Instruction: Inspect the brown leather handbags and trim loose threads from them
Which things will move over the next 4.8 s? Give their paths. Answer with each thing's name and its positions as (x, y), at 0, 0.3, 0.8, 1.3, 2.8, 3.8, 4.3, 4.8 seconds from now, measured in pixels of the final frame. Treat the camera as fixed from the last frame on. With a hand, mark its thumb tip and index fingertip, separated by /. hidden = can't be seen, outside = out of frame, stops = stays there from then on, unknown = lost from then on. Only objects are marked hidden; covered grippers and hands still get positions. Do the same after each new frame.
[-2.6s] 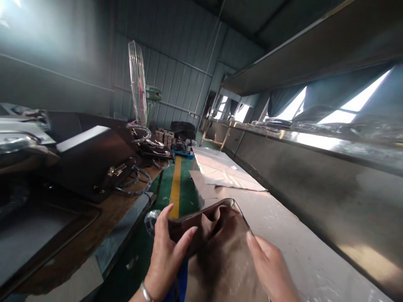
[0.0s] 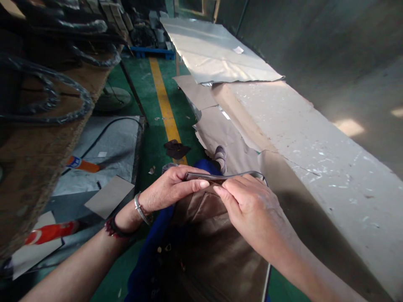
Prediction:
brown leather handbag: (214, 247) (215, 243) (215, 243) (218, 240) (218, 221) (240, 228) (235, 227) (235, 225)
left hand: (209, 183)/(214, 182) (208, 184)/(214, 178) (209, 184)/(216, 181) (206, 182)/(209, 181) (203, 175)/(201, 167) (219, 176)/(223, 172) (224, 180)/(224, 174) (233, 184)/(229, 180)
right hand: (219, 188)/(229, 204) (219, 183)/(227, 198) (219, 181)/(226, 195) (219, 185)/(229, 198) (218, 171)/(221, 176) (243, 181)/(247, 183) (243, 175)/(244, 180) (243, 175)/(245, 182)

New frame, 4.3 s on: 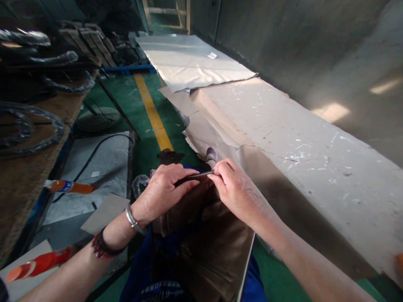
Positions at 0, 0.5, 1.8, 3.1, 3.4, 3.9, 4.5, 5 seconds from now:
brown leather handbag: (208, 225) (207, 224) (209, 211) (197, 210) (196, 210) (199, 213) (199, 213) (206, 211)
left hand: (196, 181)/(198, 175) (204, 184)/(202, 181) (206, 178)/(203, 180) (191, 178)/(195, 180) (194, 179)/(194, 182) (198, 184)/(198, 185) (203, 182)/(207, 177) (204, 181)/(206, 183)
right hand: (213, 174)/(214, 179) (213, 174)/(214, 181) (228, 177)/(230, 175) (206, 184)/(212, 190) (207, 183)/(214, 186) (213, 181)/(218, 183) (214, 177)/(220, 181) (213, 178)/(219, 166)

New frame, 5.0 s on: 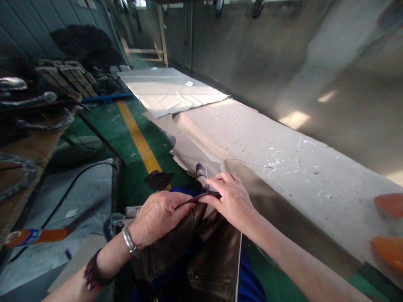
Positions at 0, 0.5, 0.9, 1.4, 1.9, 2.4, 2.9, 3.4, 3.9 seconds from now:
brown leather handbag: (196, 235) (194, 236) (194, 238) (189, 243) (188, 244) (185, 243) (184, 238) (186, 233) (189, 240)
left hand: (192, 204)/(195, 205) (192, 202)/(193, 207) (199, 203)/(203, 207) (195, 202)/(198, 206) (195, 200)/(202, 199) (194, 197)/(200, 199) (192, 201)/(197, 204) (193, 204)/(198, 207) (207, 202)/(209, 202)
right hand: (200, 198)/(205, 185) (199, 197)/(206, 202) (205, 195)/(209, 207) (214, 205)/(218, 217) (217, 203)/(212, 204) (212, 204)/(212, 209) (212, 196)/(214, 197) (209, 193)/(208, 188) (209, 196)/(207, 201)

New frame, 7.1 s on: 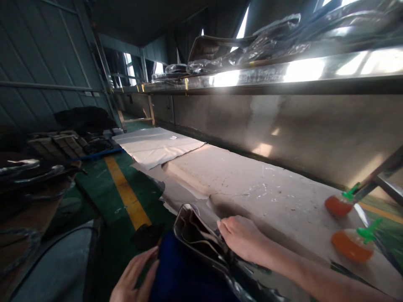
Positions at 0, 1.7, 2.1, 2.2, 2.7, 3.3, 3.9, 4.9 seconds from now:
brown leather handbag: (201, 247) outside (197, 295) (202, 296) (208, 281) (208, 277) (213, 272) (208, 273)
right hand: (219, 220)/(223, 236) (240, 285)/(241, 298) (230, 300)/outside (232, 298)/outside (234, 285)/(229, 256) (247, 284)/(236, 261) (247, 276)/(235, 258) (239, 265)/(230, 260)

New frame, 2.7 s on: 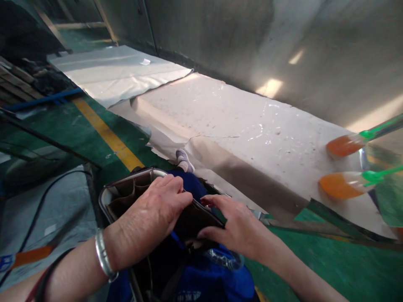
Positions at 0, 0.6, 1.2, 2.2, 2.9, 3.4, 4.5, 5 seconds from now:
brown leather handbag: (167, 231) (167, 227) (174, 223) (169, 222) (169, 218) (165, 217) (159, 212) (161, 208)
left hand: (178, 204)/(185, 212) (175, 227)/(195, 224) (196, 221)/(203, 230) (203, 197)/(204, 206) (186, 191)/(185, 196) (188, 188)/(183, 192) (178, 184)/(175, 186) (176, 180)/(175, 187)
right hand: (199, 231)/(200, 202) (215, 227)/(208, 206) (216, 221)/(205, 206) (211, 211)/(202, 205) (209, 211)/(203, 208) (200, 219)/(208, 216) (204, 206)/(214, 220) (203, 206)/(203, 196)

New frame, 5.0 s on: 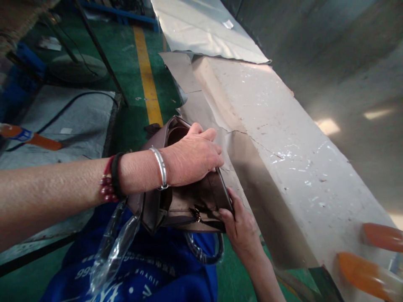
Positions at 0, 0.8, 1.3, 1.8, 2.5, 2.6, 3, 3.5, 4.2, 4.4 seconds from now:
brown leather handbag: (183, 180) (180, 190) (184, 182) (190, 183) (186, 184) (185, 184) (186, 180) (183, 179) (182, 185) (176, 184)
left hand: (214, 164)/(208, 170) (202, 175)/(202, 184) (211, 176)/(203, 180) (219, 171)/(215, 177) (217, 173)/(216, 174) (218, 172)/(216, 173) (217, 170)/(216, 171) (217, 170)/(217, 171) (214, 170)/(209, 170) (210, 166)/(205, 166)
right hand: (224, 205)/(223, 193) (219, 192)/(221, 198) (211, 196)/(219, 198) (223, 192)/(226, 189) (233, 191)/(230, 194) (232, 190)/(231, 192) (221, 199)/(221, 198) (223, 197)/(227, 213) (217, 179)/(214, 191) (216, 180)/(215, 193)

